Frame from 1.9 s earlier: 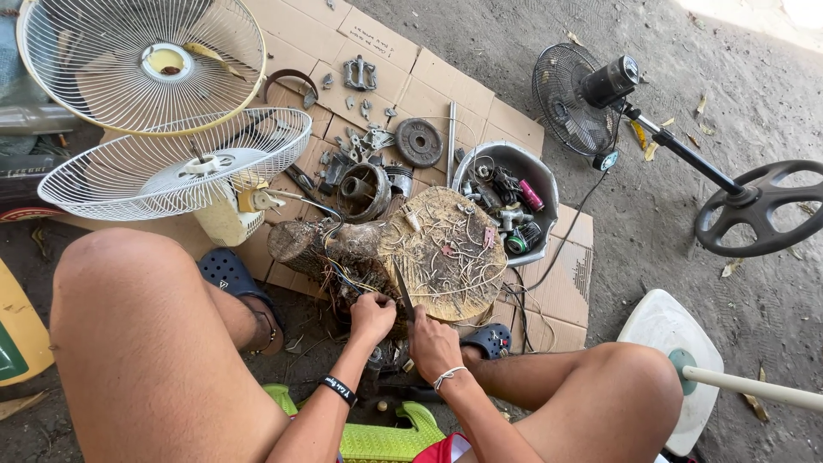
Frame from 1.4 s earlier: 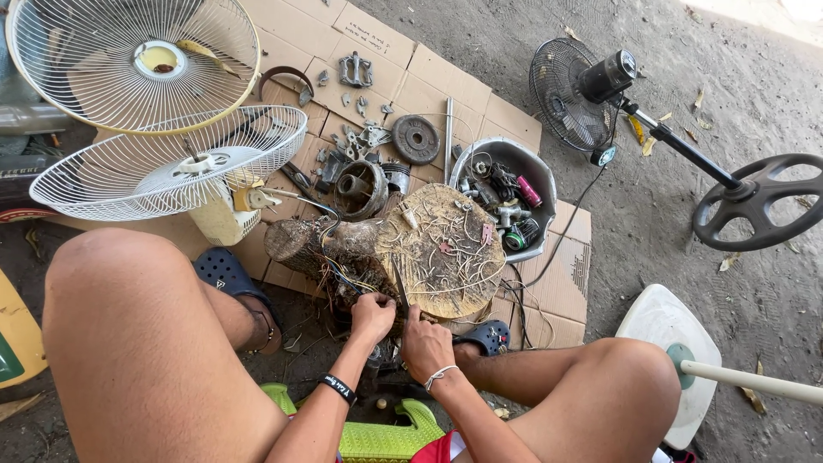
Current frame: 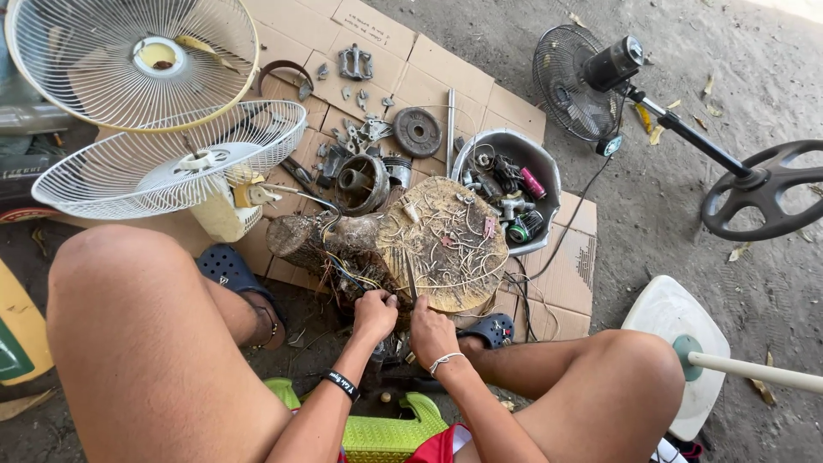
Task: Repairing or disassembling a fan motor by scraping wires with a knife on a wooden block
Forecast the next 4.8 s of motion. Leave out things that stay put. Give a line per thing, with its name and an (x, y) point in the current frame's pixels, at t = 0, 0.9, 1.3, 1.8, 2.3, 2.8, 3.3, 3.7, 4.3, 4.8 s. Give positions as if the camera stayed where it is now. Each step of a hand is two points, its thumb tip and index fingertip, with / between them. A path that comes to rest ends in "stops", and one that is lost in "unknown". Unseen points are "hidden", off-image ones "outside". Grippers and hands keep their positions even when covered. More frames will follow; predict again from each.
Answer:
steel kitchen knife: (411, 280) (453, 308) (462, 293) (468, 299) (503, 310) (594, 84) (562, 113) (539, 134) (437, 296) (431, 298)
long white insulated wire: (460, 283) (477, 286) (486, 289) (446, 293) (452, 317) (520, 200) (509, 298) (463, 251) (448, 195) (446, 197)
left hand: (392, 301)/(398, 309) (404, 304)/(412, 300) (403, 250)/(409, 242) (405, 291)/(407, 289) (435, 323)/(438, 319) (446, 350)/(440, 349) (420, 306)/(425, 317) (405, 306)/(408, 304) (412, 312)/(411, 313) (415, 318)/(409, 320)
right hand: (413, 320)/(426, 300) (437, 320)/(439, 323) (451, 296)/(451, 296) (453, 308)/(456, 306) (493, 306)/(500, 305) (603, 94)/(596, 96) outside (523, 163)/(524, 172) (429, 317)/(433, 321) (425, 319)/(429, 324)

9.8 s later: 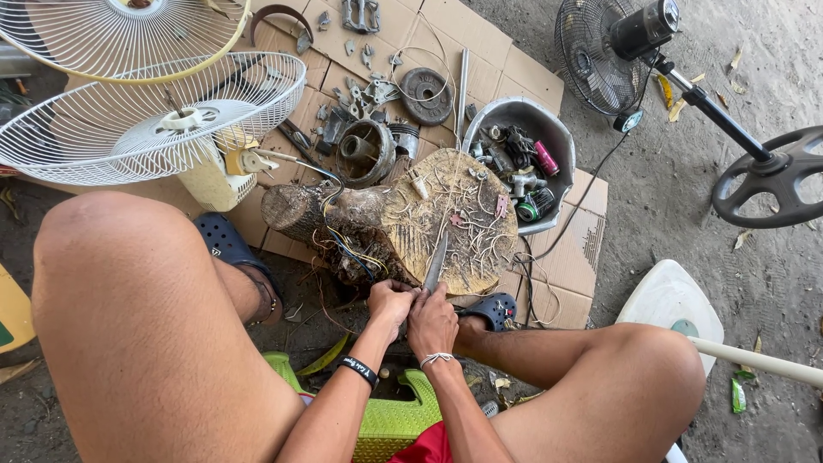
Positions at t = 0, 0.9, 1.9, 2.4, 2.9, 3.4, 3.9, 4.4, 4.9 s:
steel kitchen knife: (436, 265) (437, 266) (451, 227) stops
right hand: (424, 291)/(432, 292) (426, 289)/(434, 290) (443, 249)/(447, 251) (444, 246)/(451, 248) stops

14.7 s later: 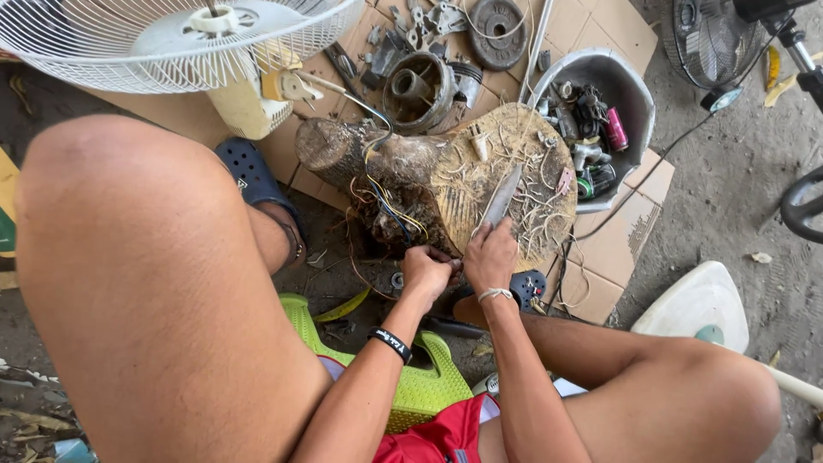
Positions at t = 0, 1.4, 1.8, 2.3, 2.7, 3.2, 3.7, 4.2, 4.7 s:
steel kitchen knife: (500, 199) (496, 201) (514, 215) (580, 211) stops
long white insulated wire: (525, 113) (521, 113) (505, 140) (513, 130) (555, 123) (545, 106) (559, 101) (488, 105) (542, 96)
left hand: (455, 265)/(451, 265) (453, 264)/(446, 264) (444, 262)/(439, 260) (473, 213)/(475, 204) (516, 243)/(522, 234) (513, 268)/(516, 261) (520, 253)/(525, 263) (392, 238)/(416, 234) (512, 246)/(512, 243)
right hand: (486, 224)/(489, 227) (479, 225)/(490, 224) (509, 228)/(517, 226) (572, 196)/(549, 223) (539, 236)/(533, 231) (521, 265)/(535, 262) (535, 247)/(535, 268) (667, 202)/(640, 225) (531, 242)/(509, 254)

